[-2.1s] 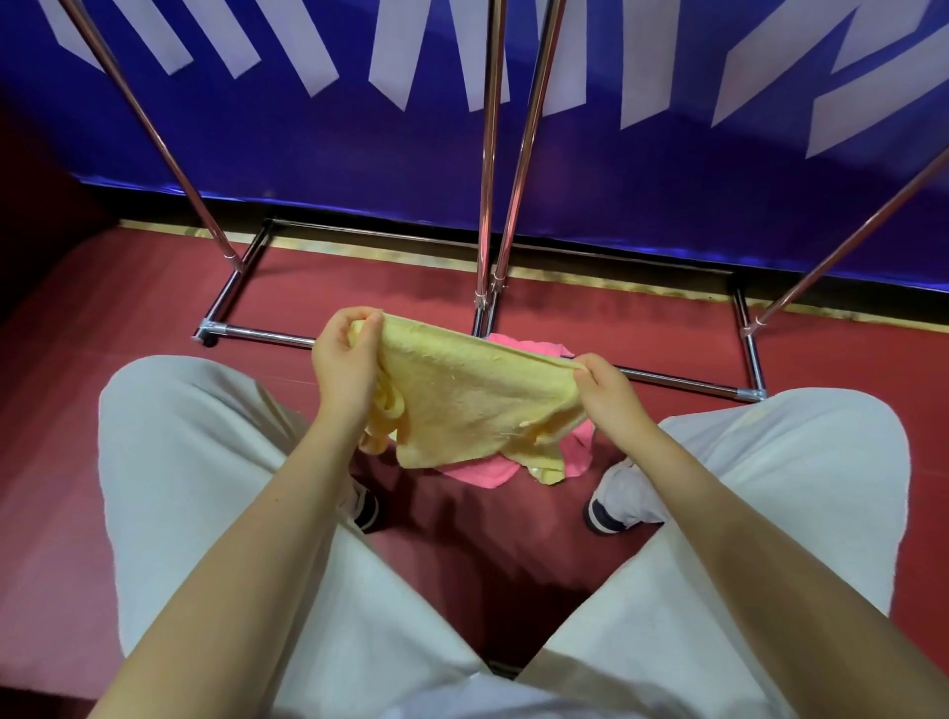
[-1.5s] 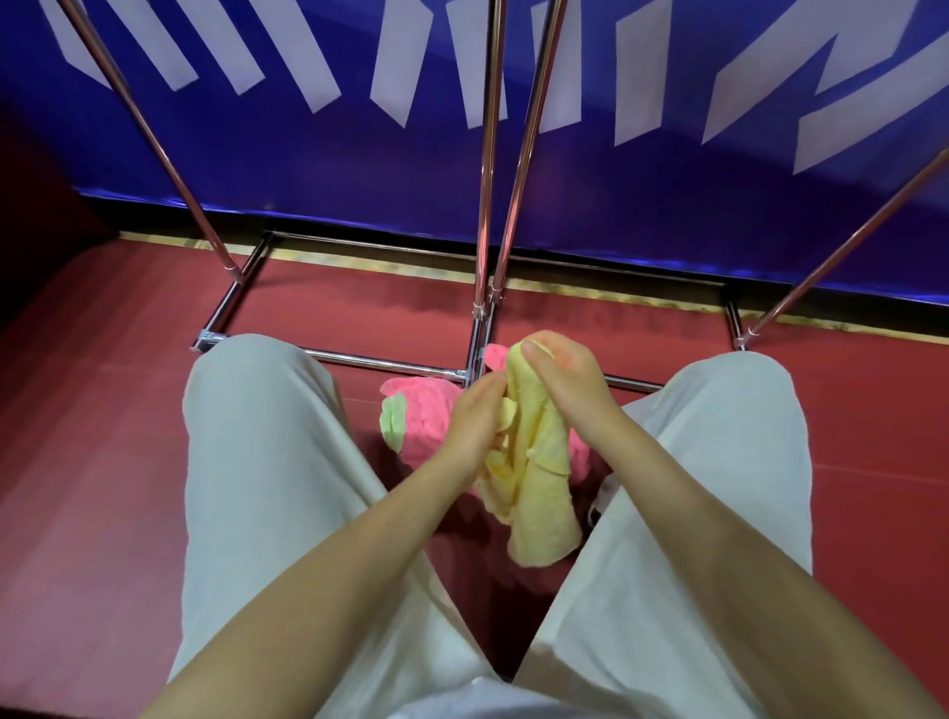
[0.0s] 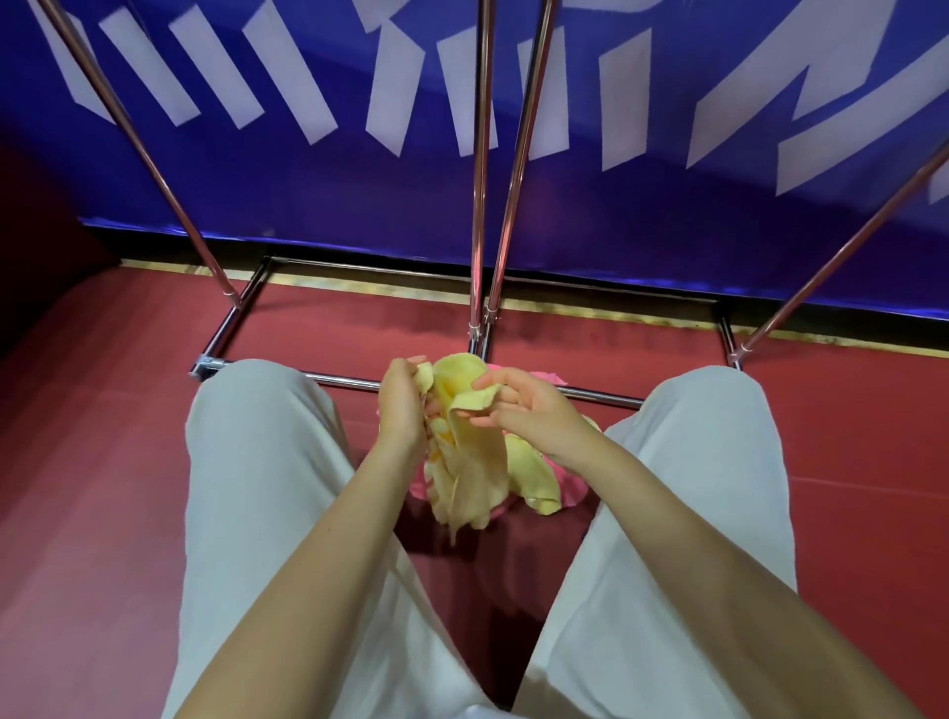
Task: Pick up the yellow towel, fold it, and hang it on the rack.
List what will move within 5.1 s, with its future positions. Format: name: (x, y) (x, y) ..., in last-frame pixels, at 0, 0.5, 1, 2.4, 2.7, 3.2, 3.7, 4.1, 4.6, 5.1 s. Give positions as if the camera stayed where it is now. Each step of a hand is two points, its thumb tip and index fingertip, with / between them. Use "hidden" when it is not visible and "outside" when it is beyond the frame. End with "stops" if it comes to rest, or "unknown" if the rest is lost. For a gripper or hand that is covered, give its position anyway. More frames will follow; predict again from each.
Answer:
yellow towel with orange stripe: (463, 442) (473, 434) (474, 456) (444, 424) (416, 445) (440, 448) (456, 441) (462, 443) (480, 413) (491, 437)
left hand: (414, 372)/(429, 365) (439, 350)/(442, 386) (447, 381)/(469, 384) (408, 343)/(428, 356) (354, 322)/(378, 325) (324, 349)/(344, 367) (351, 338)/(359, 369) (340, 343)/(354, 373) (329, 358)/(345, 372) (338, 352)/(357, 369)
right hand: (484, 415)/(472, 392) (508, 372)/(495, 364) (480, 394)/(461, 385) (455, 421)/(476, 446) (447, 469)/(472, 492) (524, 441)/(553, 432) (559, 430)/(566, 422) (562, 424)/(572, 425) (592, 369)/(596, 376) (594, 348)/(598, 358)

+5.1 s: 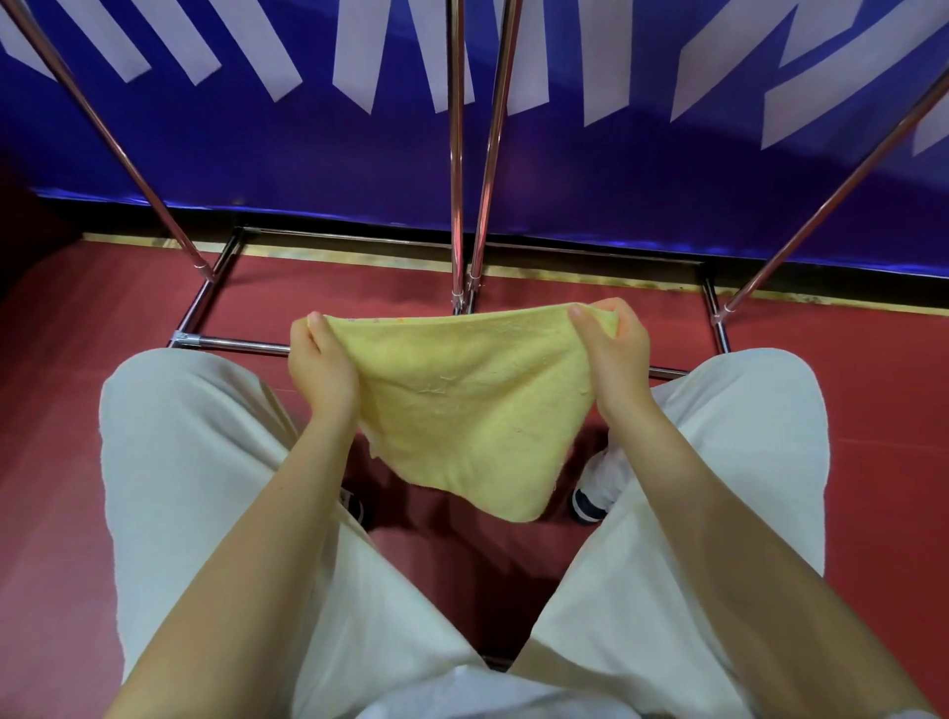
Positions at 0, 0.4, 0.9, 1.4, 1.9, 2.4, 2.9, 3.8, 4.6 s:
yellow towel with orange stripe: (472, 400) (466, 384) (466, 399) (470, 412) (452, 397) (446, 404) (475, 423) (439, 407) (464, 420)
left hand: (310, 319)/(332, 336) (310, 319)/(329, 343) (314, 305)/(329, 339) (387, 334)/(406, 351) (419, 327)/(445, 344) (422, 317)/(448, 338) (457, 334)/(483, 343) (421, 322)/(440, 316) (445, 344)/(431, 312)
right hand: (575, 307)/(578, 318) (578, 318)/(585, 334) (581, 323)/(585, 338) (528, 345)/(523, 348) (466, 324)/(455, 330) (446, 341)/(440, 319) (484, 340)/(483, 337) (455, 360)/(461, 365) (468, 348)/(475, 342)

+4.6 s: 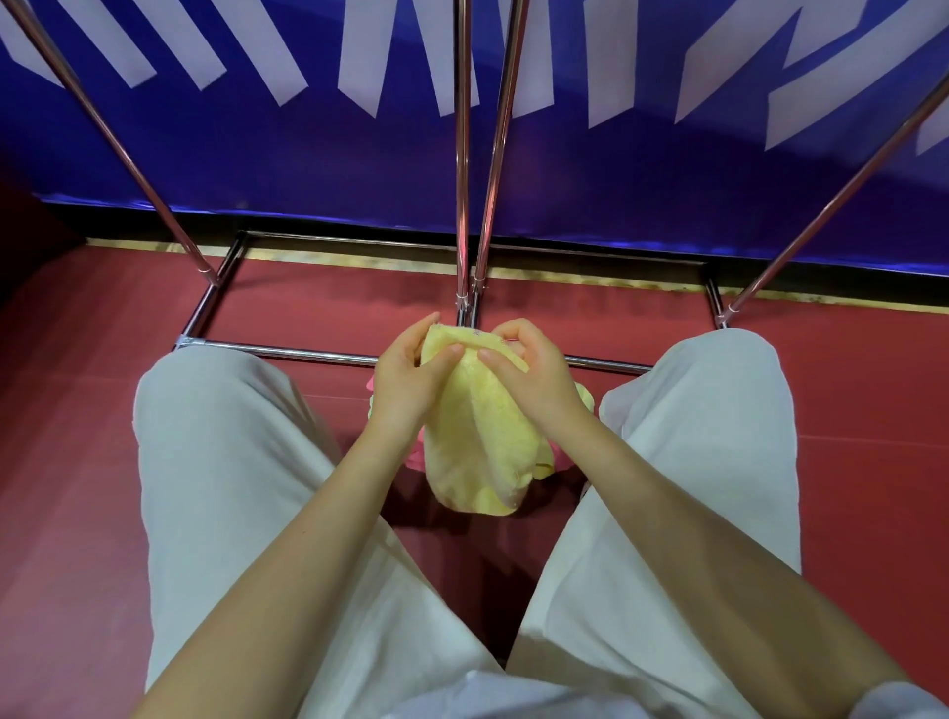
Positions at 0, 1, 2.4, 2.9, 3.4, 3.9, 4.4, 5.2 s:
yellow towel with orange stripe: (477, 422) (494, 391) (471, 393) (470, 415) (415, 392) (406, 384) (411, 381) (473, 320)
left hand: (458, 346)/(443, 315) (420, 313)/(435, 324) (446, 334)/(467, 333) (436, 333)/(458, 332) (366, 297)/(386, 290) (301, 297)/(324, 289) (352, 291)/(375, 288) (368, 277)/(357, 252)
right hand: (481, 350)/(488, 345) (550, 307)/(548, 325) (463, 342)/(478, 333) (478, 331)/(470, 346) (413, 424)/(413, 402) (445, 410)/(446, 409) (415, 436)/(422, 415) (530, 322)/(524, 303)

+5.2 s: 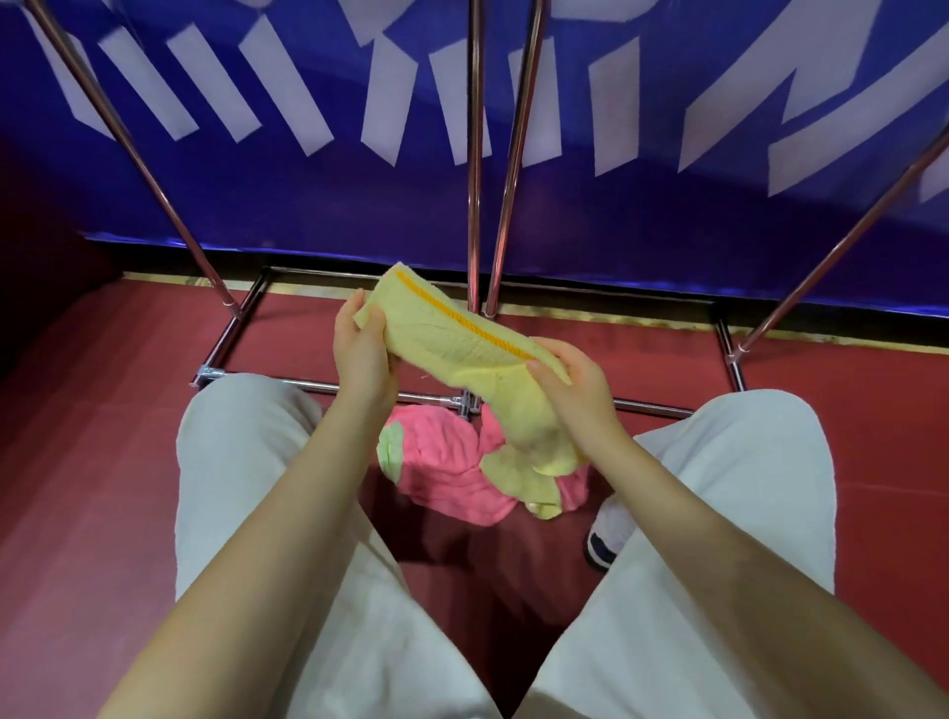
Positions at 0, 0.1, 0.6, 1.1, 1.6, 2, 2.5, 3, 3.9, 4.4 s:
yellow towel with orange stripe: (477, 360) (501, 342) (651, 253) (842, 64) outside outside outside outside outside outside
left hand: (379, 318)/(371, 294) (398, 303)/(384, 270) (506, 247)/(514, 220) (715, 67)/(678, 49) outside outside outside outside outside outside
right hand: (532, 363)/(527, 345) (556, 338)/(550, 322) (670, 191)/(656, 191) outside outside outside outside outside outside outside

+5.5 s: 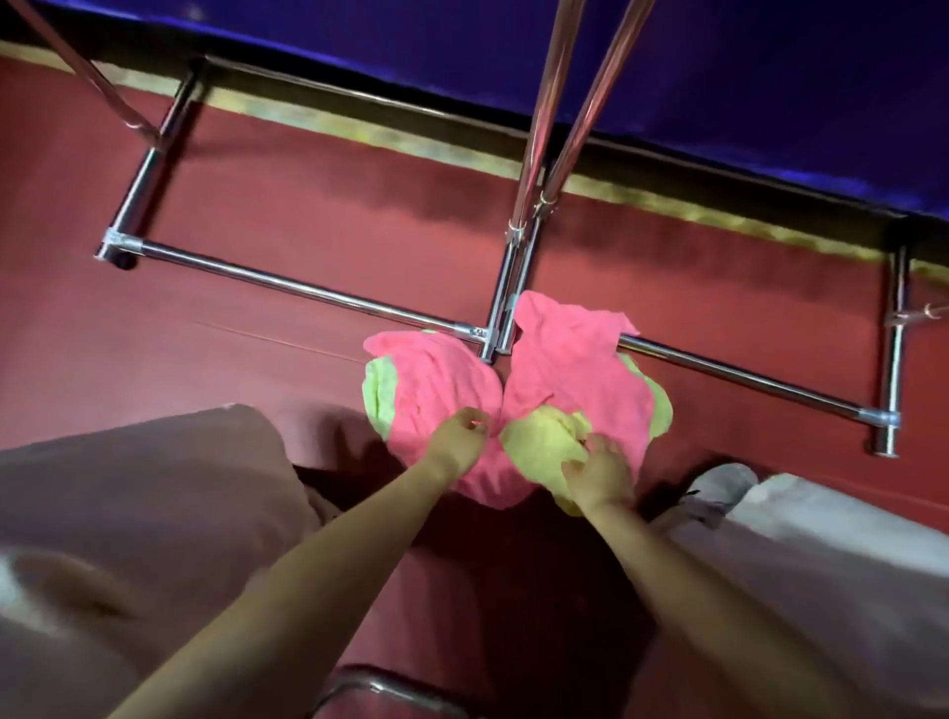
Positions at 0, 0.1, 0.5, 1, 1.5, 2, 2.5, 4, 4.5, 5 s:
yellow towel with white label: (547, 449) (547, 450) (564, 447) (684, 545) outside outside outside outside (481, 702) outside
left hand: (479, 428)/(488, 423) (487, 441)/(495, 436) (511, 423)/(518, 413) (597, 451)/(648, 430) outside/(775, 690) (642, 663)/(699, 693) (300, 513)/(334, 486) (550, 592)/(571, 581) (409, 513)/(425, 533) (370, 496)/(385, 524)
right hand: (564, 464)/(582, 444) (565, 467)/(587, 457) (596, 433)/(600, 428) (744, 491)/(722, 486) (901, 582)/(880, 585) (727, 655)/(674, 690) (611, 626)/(582, 654) (624, 595)/(623, 548) (532, 576)/(506, 603) (519, 608)/(528, 654)

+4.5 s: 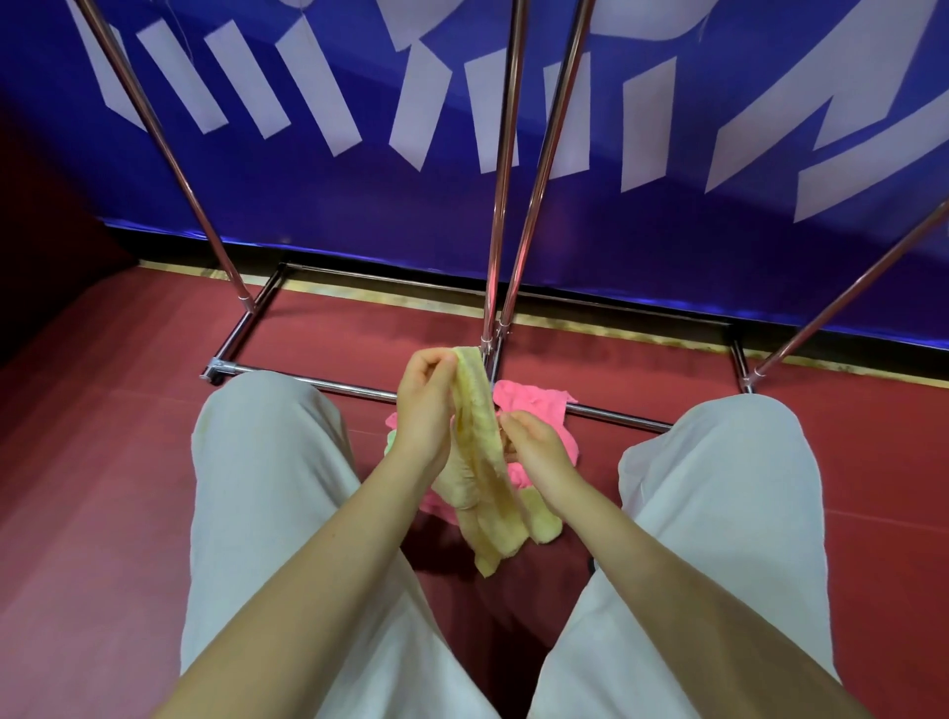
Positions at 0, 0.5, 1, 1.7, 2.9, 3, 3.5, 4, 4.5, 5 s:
yellow towel with white label: (483, 471) (485, 473) (466, 484) (526, 482) (465, 447) (462, 442) (474, 475) (527, 478) (486, 440) (453, 450)
left hand: (450, 359)/(457, 359) (435, 358)/(443, 358) (368, 327)/(385, 332) (518, 411)/(534, 400) (405, 351)/(415, 351) (392, 347)/(404, 344) (359, 375)/(361, 351) (512, 415)/(527, 424) (452, 365)/(460, 373) (364, 367)/(369, 373)
right hand: (501, 421)/(491, 436) (495, 417)/(499, 422) (517, 459)/(512, 468) (549, 402)/(542, 399) (508, 444)/(524, 451) (506, 451)/(529, 466) (511, 438)/(516, 453) (534, 391)/(525, 396) (507, 410)/(535, 436) (537, 436)/(533, 448)

